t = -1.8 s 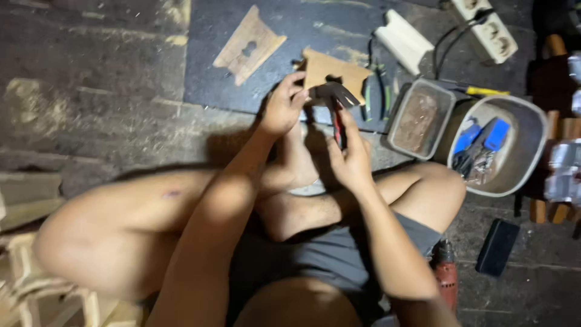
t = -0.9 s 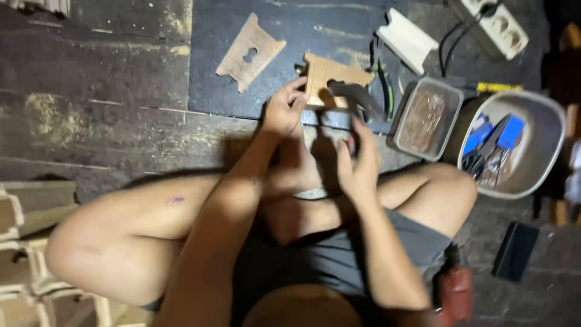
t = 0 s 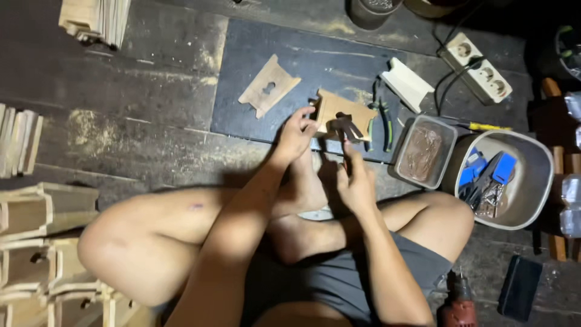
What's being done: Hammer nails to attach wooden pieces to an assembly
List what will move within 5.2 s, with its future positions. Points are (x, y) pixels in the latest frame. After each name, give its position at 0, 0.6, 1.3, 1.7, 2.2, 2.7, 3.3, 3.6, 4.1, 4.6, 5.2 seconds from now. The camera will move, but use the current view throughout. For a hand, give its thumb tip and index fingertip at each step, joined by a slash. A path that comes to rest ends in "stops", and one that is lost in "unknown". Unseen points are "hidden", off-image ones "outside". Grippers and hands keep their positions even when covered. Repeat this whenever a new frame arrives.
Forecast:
claw hammer with red and black handle: (345, 140) (363, 192) (349, 177) (349, 177) (349, 177) (349, 177) (349, 177) (354, 184) (368, 136) (388, 144) (363, 139)
left hand: (315, 125)/(314, 107) (341, 118)/(321, 101) (337, 115)/(324, 109) (334, 111)/(319, 105) (332, 111)/(318, 106) (333, 112)/(318, 107) (333, 111)/(316, 105) (337, 113)/(330, 109) (336, 114)/(328, 106) stops
right hand: (339, 165)/(344, 147) (355, 189)/(354, 187) (414, 151)/(421, 145) (358, 120)/(371, 117) (349, 121)/(358, 127) (348, 120)/(356, 128) (345, 138)/(363, 134) (346, 198)/(351, 193) (360, 160)/(368, 130) (365, 157)/(375, 157) (352, 163)/(360, 143)

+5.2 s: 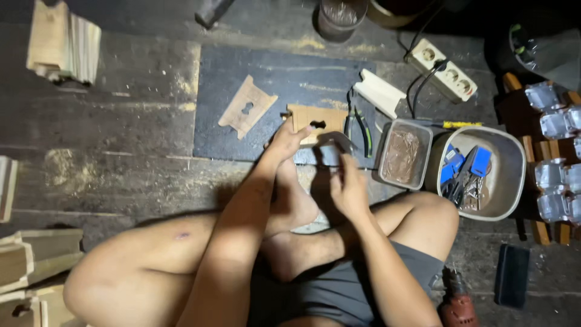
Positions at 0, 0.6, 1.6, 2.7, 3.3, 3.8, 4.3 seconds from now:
claw hammer with red and black handle: (336, 158) (356, 155) (352, 198) hidden (369, 191) stops
wooden box assembly: (318, 124) (317, 125) (323, 127) (315, 128) (313, 133) (304, 131) (324, 145)
brown wooden panel with keyhole cutout: (247, 107) (247, 107) (247, 107) (252, 105) (280, 99) (340, 115) (326, 133)
left hand: (311, 128)/(304, 121) (312, 126)/(305, 115) (322, 150)/(314, 114) (261, 130)/(239, 98) (280, 127)/(273, 108) (334, 184)/(337, 160) (314, 155)/(331, 105)
right hand: (334, 175)/(340, 155) (343, 171)/(352, 156) (346, 207)/(346, 183) (315, 157)/(333, 113) (324, 143)/(333, 127) (331, 149)/(351, 111) (345, 152)/(351, 122)

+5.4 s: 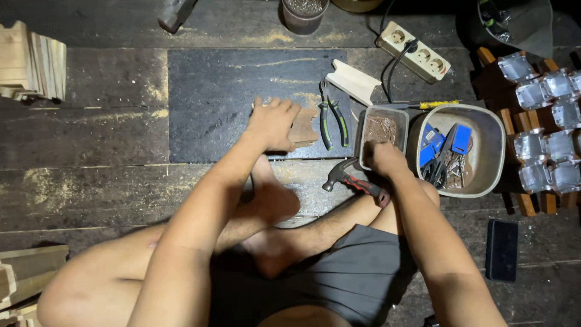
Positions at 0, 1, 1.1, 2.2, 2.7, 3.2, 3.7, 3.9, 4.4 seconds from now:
right hand: (367, 161)/(369, 147) (363, 140)/(362, 138) (339, 138)/(338, 134) (311, 134)/(313, 126) (314, 133)/(321, 121) (310, 132)/(321, 128) (310, 131)/(320, 129) (311, 132)/(320, 129) (308, 136)/(317, 135)

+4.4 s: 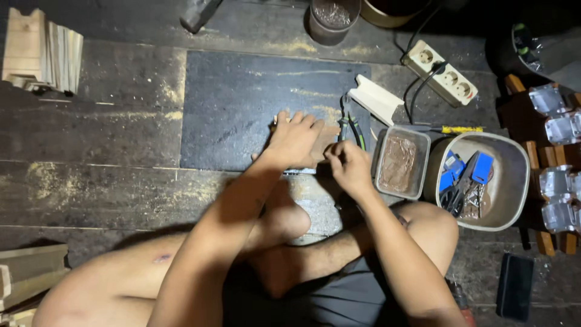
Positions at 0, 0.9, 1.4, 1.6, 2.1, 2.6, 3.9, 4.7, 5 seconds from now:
claw hammer with red and black handle: (354, 207) (371, 194) (363, 177) (362, 176) (361, 179) (379, 182) (362, 178) (345, 184) (348, 184)
right hand: (327, 154)/(337, 155) (361, 200)/(366, 187) (347, 196)/(356, 176) (351, 196)/(361, 172) (349, 196)/(356, 186) (362, 195)/(373, 190) (348, 195)/(357, 186) (343, 194)/(349, 179) (344, 199)/(350, 175)

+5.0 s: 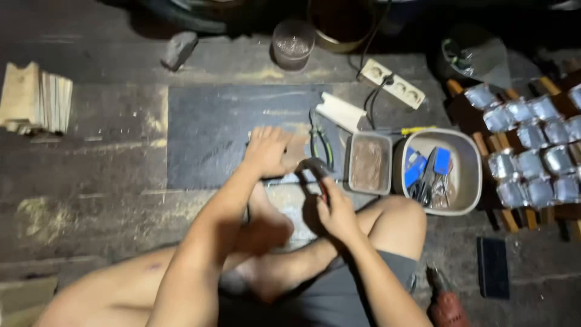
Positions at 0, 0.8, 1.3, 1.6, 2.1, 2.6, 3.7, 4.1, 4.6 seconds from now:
claw hammer with red and black handle: (320, 183) (319, 205) (301, 220) stops
wooden box assembly: (290, 153) (272, 131) (275, 141) (278, 151) stops
brown wooden panel with keyhole cutout: (293, 148) (286, 135) (274, 137) (277, 147) stops
left hand: (291, 171)/(291, 136) (288, 168)/(284, 137) (260, 161)/(255, 150) (258, 165)/(256, 152) (256, 168)/(255, 152) (258, 168)/(255, 164) stops
right hand: (319, 198)/(321, 176) (314, 219)/(318, 207) (297, 153)/(301, 133) (301, 163)/(305, 147) (301, 165)/(305, 148) (301, 170)/(305, 152) (359, 171)/(361, 168) (335, 155)/(338, 154) (374, 171)/(370, 160)

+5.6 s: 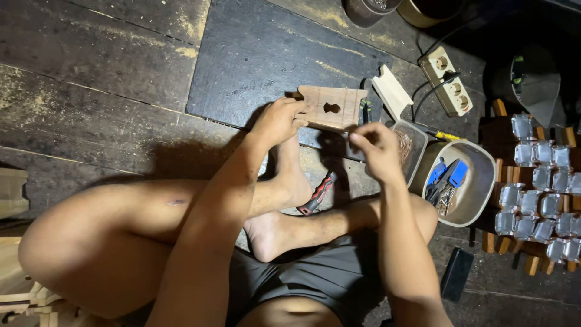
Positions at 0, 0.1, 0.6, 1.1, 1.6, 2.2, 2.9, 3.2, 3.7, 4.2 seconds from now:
claw hammer with red and black handle: (320, 193) (320, 193) (320, 193) (320, 193) (320, 193) (320, 193) (325, 182) (345, 186) (334, 133) (340, 136)
right hand: (351, 136)/(356, 132) (334, 127)/(338, 126) (327, 125)/(335, 120) (323, 122)/(328, 102) (317, 118)/(323, 103) (310, 116)/(312, 109) (321, 188)/(341, 178) (340, 188)/(353, 180) (325, 153)/(334, 120) (331, 152)/(346, 126)

